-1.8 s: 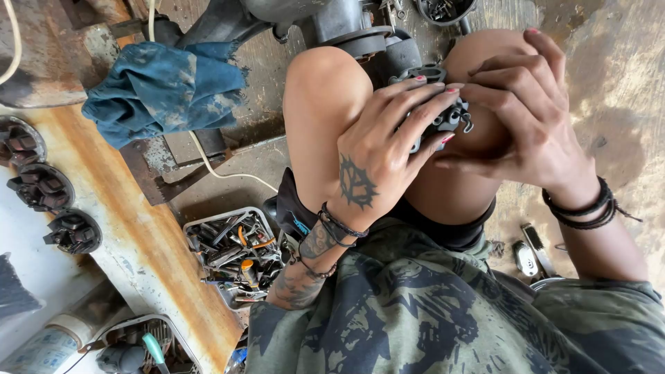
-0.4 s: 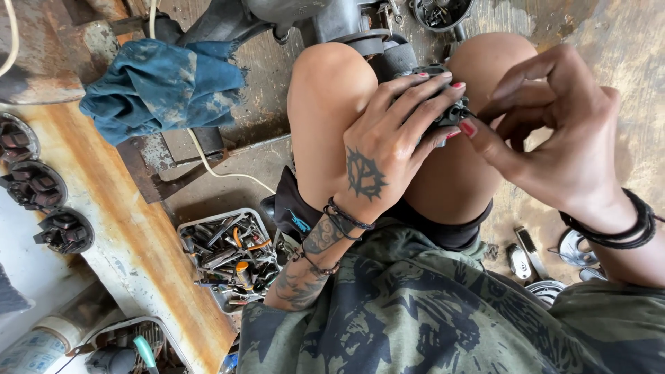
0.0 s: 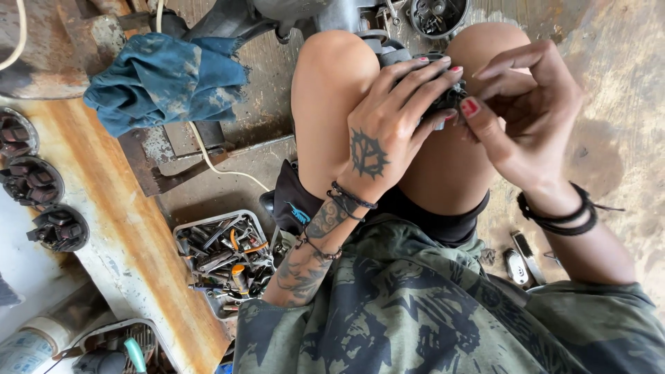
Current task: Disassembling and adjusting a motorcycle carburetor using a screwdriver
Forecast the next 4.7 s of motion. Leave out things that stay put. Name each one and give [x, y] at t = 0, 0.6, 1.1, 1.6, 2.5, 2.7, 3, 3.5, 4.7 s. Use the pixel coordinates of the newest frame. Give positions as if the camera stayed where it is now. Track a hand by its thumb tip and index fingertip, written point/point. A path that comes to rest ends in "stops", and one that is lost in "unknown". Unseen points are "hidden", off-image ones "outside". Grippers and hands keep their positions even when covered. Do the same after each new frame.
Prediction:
right hand: [470, 93]/[491, 77] [484, 88]/[519, 101] [485, 62]/[489, 90] [455, 88]/[466, 134] [606, 170]/[600, 185] [498, 67]/[518, 107] [457, 94]/[458, 110] [464, 104]/[488, 138] [463, 102]/[467, 131]

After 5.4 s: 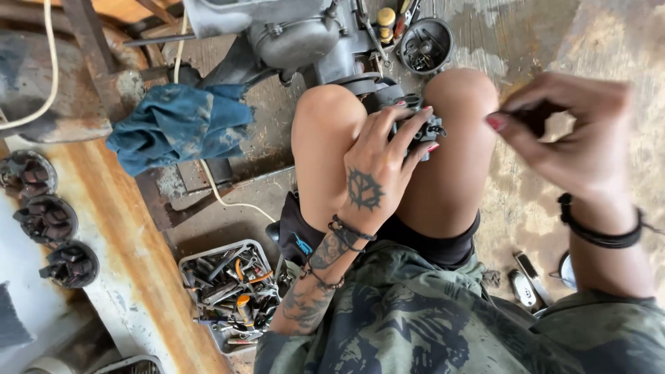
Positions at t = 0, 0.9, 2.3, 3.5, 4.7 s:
grey metal carburetor body: [418, 125] [423, 119] [339, 121] [392, 119] [392, 123]
left hand: [433, 140]/[428, 112] [438, 138]/[434, 103] [357, 126]/[347, 83] [414, 133]/[413, 91] [415, 138]/[413, 96]
right hand: [494, 112]/[508, 122] [418, 161]/[427, 95] [352, 158]/[354, 96] [429, 132]/[423, 115] [420, 138]/[424, 121]

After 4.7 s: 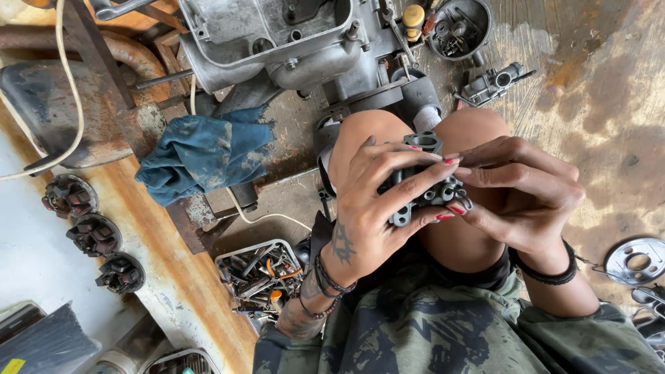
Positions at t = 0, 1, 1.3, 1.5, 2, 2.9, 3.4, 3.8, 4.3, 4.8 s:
grey metal carburetor body: [424, 182] [428, 177] [431, 174] [430, 170] [455, 130] [451, 102] [440, 105] [435, 116] [421, 141] [422, 140]
left hand: [451, 206]/[450, 162] [460, 200]/[463, 157] [457, 197]/[462, 159] [456, 190]/[458, 154] [480, 151]/[480, 115] [479, 127]/[475, 105] [467, 135]/[470, 106] [464, 148]/[465, 121] [437, 163]/[426, 136] [440, 167]/[441, 145]
right hand: [457, 196]/[462, 175] [468, 197]/[469, 174] [600, 145]/[605, 104] [637, 33]/[644, 14] [485, 70]/[489, 65] [423, 71]/[437, 46] [456, 71]/[461, 57] [449, 71]/[456, 57] [443, 65]/[447, 50] [433, 66]/[437, 54]

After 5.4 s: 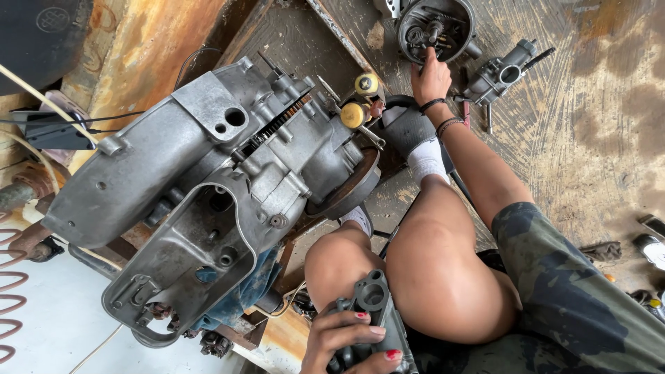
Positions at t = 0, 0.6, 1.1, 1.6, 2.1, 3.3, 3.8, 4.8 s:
grey metal carburetor body: [372, 327] [370, 339] outside outside outside outside stops
small metal screw: hidden [439, 84] [467, 220] outside outside outside outside outside
left hand: [401, 351]/[393, 349] outside/[396, 352] outside outside outside outside outside outside
right hand: [414, 65]/[425, 56] [439, 88]/[440, 85] [472, 230]/[480, 223] outside outside outside outside outside

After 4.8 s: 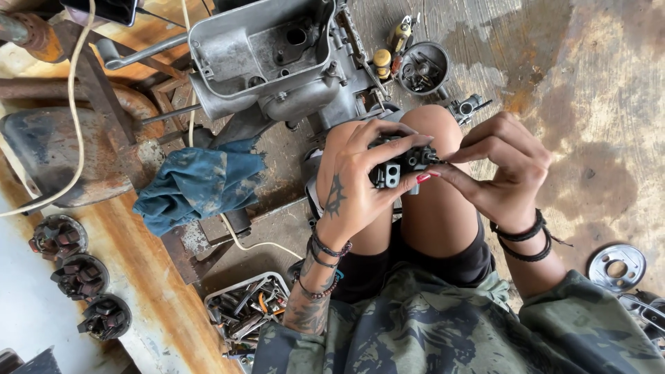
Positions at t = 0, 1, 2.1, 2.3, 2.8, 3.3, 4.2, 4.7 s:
red-handled screwdriver: [396, 64] [396, 64] [596, 145] [590, 160] [565, 196] [558, 188] [545, 182] [554, 177]
right hand: [430, 170]/[450, 156] [417, 37]/[427, 30] [633, 149]/outside [632, 168]/outside [588, 219]/[560, 192] [581, 209]/[600, 173] [566, 214]/[597, 186] [600, 224]/[619, 176]

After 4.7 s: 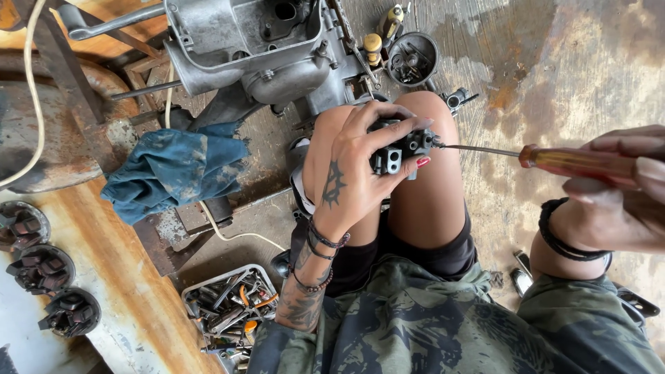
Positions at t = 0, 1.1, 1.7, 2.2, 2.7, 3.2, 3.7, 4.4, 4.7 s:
red-handled screwdriver: [549, 160] [539, 162] [540, 155] [533, 163] [536, 162] [540, 152] [535, 154] [538, 146] [532, 152]
right hand: [595, 206]/[612, 159] [606, 194]/[623, 162] [616, 176]/[627, 147] [587, 189]/[605, 166] [599, 184]/[603, 167] [606, 170]/[637, 148] [601, 177]/[609, 150] [609, 162]/[608, 137] [598, 169]/[606, 145]

